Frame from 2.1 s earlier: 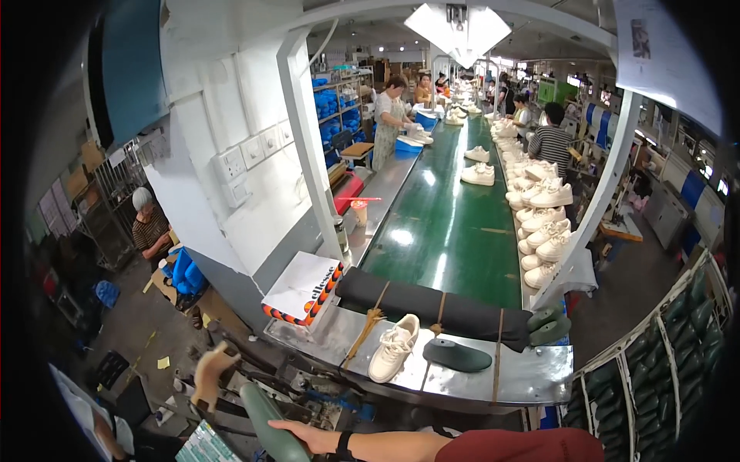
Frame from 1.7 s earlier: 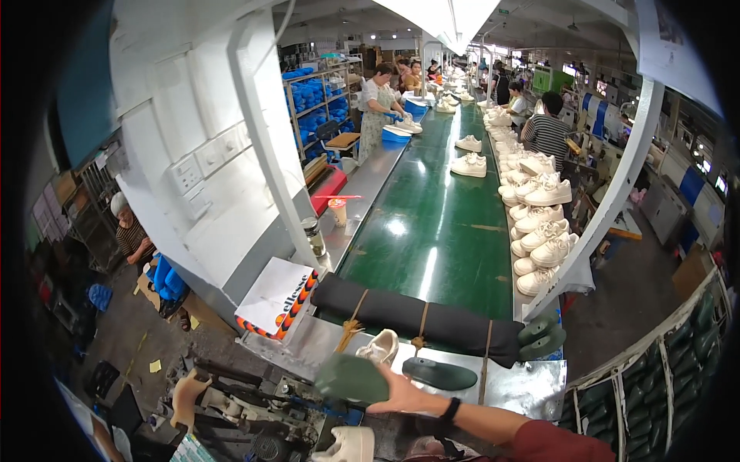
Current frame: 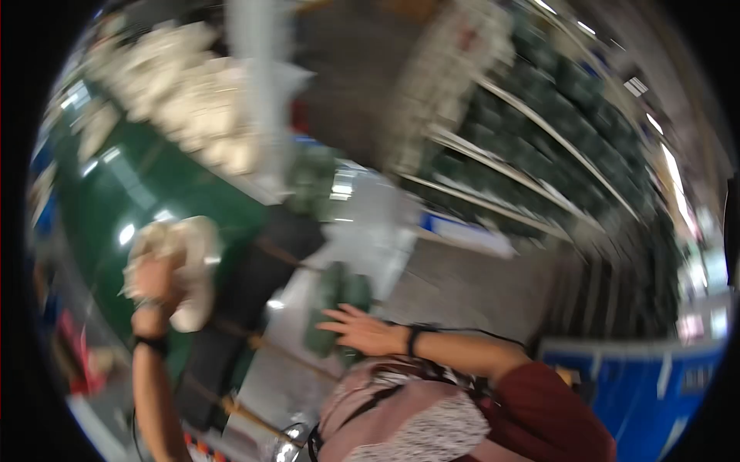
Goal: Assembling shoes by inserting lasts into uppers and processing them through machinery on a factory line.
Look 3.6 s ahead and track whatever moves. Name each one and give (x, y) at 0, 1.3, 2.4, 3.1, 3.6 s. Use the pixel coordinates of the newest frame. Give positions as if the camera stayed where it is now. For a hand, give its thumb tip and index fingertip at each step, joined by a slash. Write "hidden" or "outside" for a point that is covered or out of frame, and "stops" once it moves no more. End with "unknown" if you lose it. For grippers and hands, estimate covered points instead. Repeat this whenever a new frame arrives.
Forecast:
green shoe last: (357, 307) (525, 276) hidden hidden hidden
green shoe last: (327, 305) (510, 274) hidden hidden hidden
cream sneaker: (150, 256) (156, 185) stops
cream sneaker: (194, 271) (183, 205) stops
left hand: (193, 277)/(185, 258) (512, 288)/(501, 269) (493, 297)/(483, 295) (463, 450)/(457, 459) outside
right hand: (354, 344)/(344, 344) (525, 288)/(526, 279) (511, 254)/(517, 240) outside (430, 362)/(408, 361)

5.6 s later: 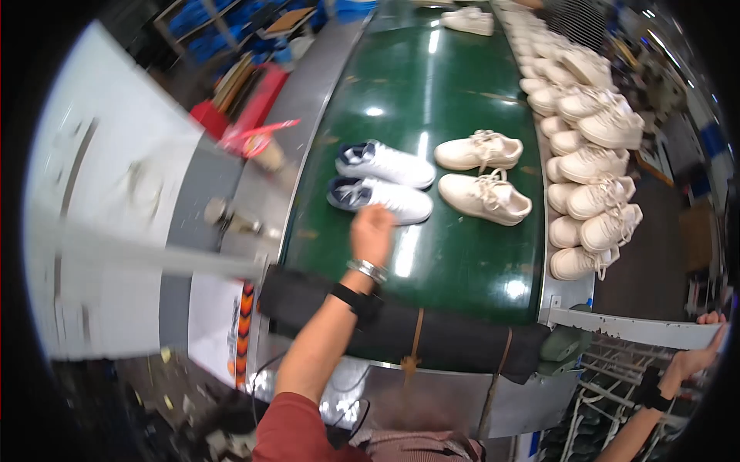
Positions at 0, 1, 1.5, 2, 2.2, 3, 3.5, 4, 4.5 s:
left hand: (383, 220)/(379, 216) outside outside outside outside outside outside outside/(281, 451) outside
right hand: (716, 321)/(717, 306) (461, 317)/(464, 316) (416, 436)/(419, 419) outside outside outside outside/(264, 457) outside outside

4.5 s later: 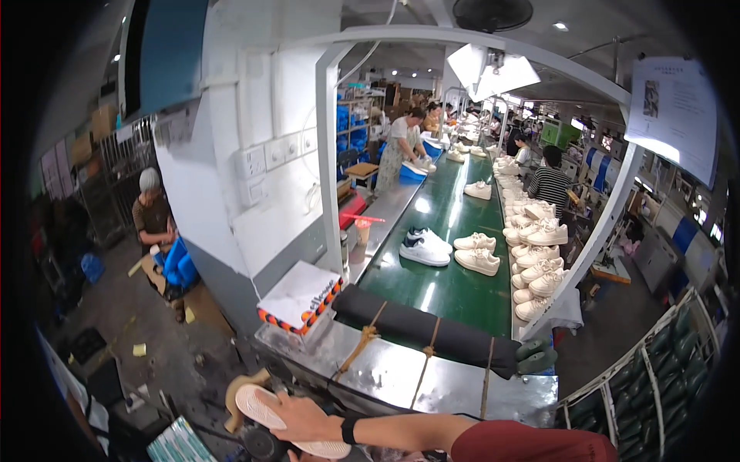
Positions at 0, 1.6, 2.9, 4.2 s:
cream sneaker: (289, 420) (364, 420) (385, 365) (385, 365)
left hand: (287, 442)/(305, 429) (403, 417)/(388, 408) unknown
right hand: (276, 430)/(258, 389) (387, 410)/(364, 367) outside outside

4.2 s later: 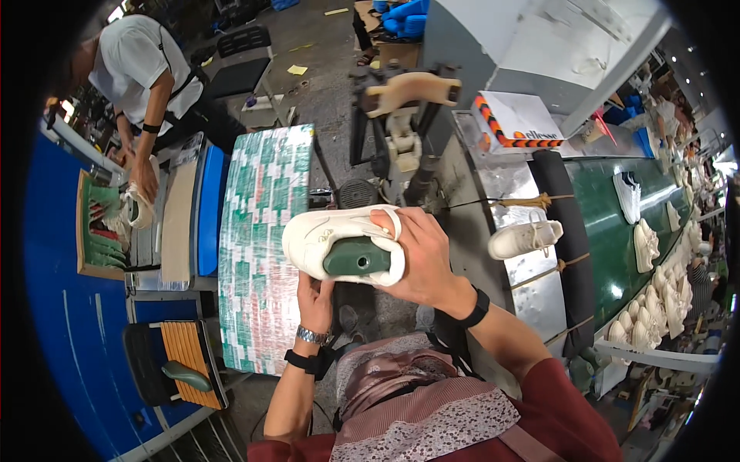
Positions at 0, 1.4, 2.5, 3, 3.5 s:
cream sneaker: (341, 244) (488, 253) (428, 180) (465, 182) (459, 243)
green shoe last: (356, 258) (469, 217) hidden hidden (448, 180)
left hand: (330, 277)/(316, 256) (469, 276)/(463, 270) (414, 181)/(433, 172) (434, 189)/(463, 178) (426, 262)/(444, 266)
right hand: (368, 269)/(377, 215) (528, 226)/(486, 203) (425, 167)/(460, 122) (442, 182)/(473, 147) (480, 217)/(477, 199)

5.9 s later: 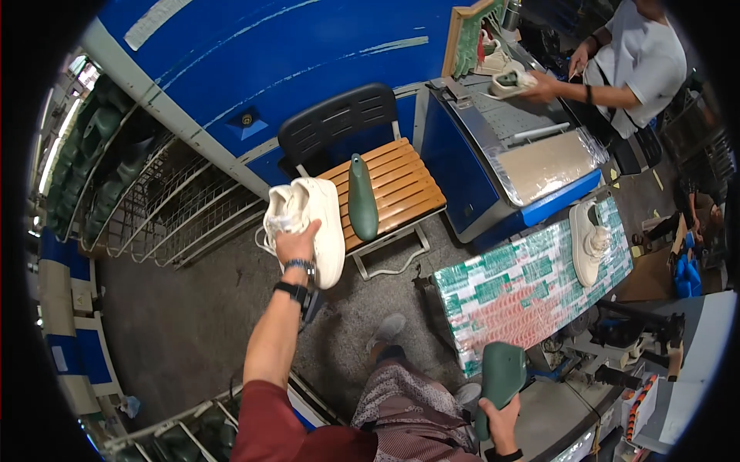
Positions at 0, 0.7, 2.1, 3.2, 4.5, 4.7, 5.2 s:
cream sneaker: (283, 222) (320, 180) hidden hidden (351, 188) stops
cream sneaker: (320, 229) (360, 186) hidden hidden (353, 181) stops
green shoe last: (501, 383) (484, 405) outside hidden hidden hidden hidden
green shoe last: (593, 215) (593, 215) (593, 215) (593, 215) (593, 215) (588, 217) (573, 235)
left hand: (319, 224)/(294, 228) (365, 175)/(328, 185) outside/(427, 457) (423, 354)/(431, 341) (464, 335)/(460, 329) (466, 348)/(458, 342) (509, 334)/(499, 326)
right hand: (484, 403)/(504, 384) (461, 418)/(485, 410) outside (241, 385)/(236, 381) (557, 337)/(560, 334) (601, 238)/(595, 247) (582, 259)/(576, 252)

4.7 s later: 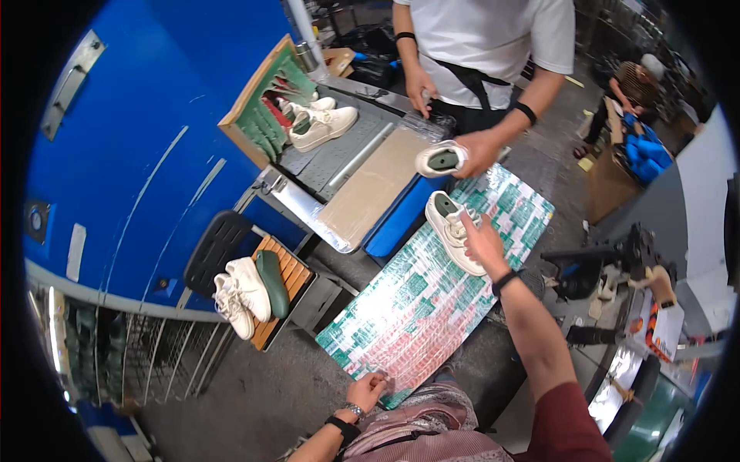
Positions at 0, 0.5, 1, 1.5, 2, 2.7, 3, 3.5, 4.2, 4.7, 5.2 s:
cream sneaker: (458, 233) (428, 253) (401, 306) (406, 310) (407, 313) (533, 402) (614, 425) (626, 360) (615, 361) (617, 376) (503, 398)
green shoe last: (445, 207) (423, 243) (399, 301) (397, 292) (393, 297) (524, 363) (612, 394) hidden hidden hidden (603, 352)
cream sneaker: (443, 159) (443, 159) (443, 159) (443, 159) (471, 212) (599, 414) (609, 434) stops
left hand: (386, 384)/(382, 379) (403, 364)/(396, 359) (399, 309)/(382, 294) (406, 316)/(387, 294) (412, 327)/(403, 323) (528, 396)/(519, 394) (599, 428)/(595, 422) (592, 353)/(594, 343) (583, 333)/(595, 337) (597, 357)/(603, 366) (494, 402)/(497, 387)
right hand: (468, 220)/(477, 227) (448, 259)/(441, 255) (424, 327)/(419, 311) (420, 315)/(423, 303) (497, 218)/(492, 219) (597, 427)/(603, 415) (612, 429)/(607, 415) (622, 358)/(647, 342) (609, 362)/(645, 343) (611, 381)/(640, 373) (633, 351)/(622, 341)

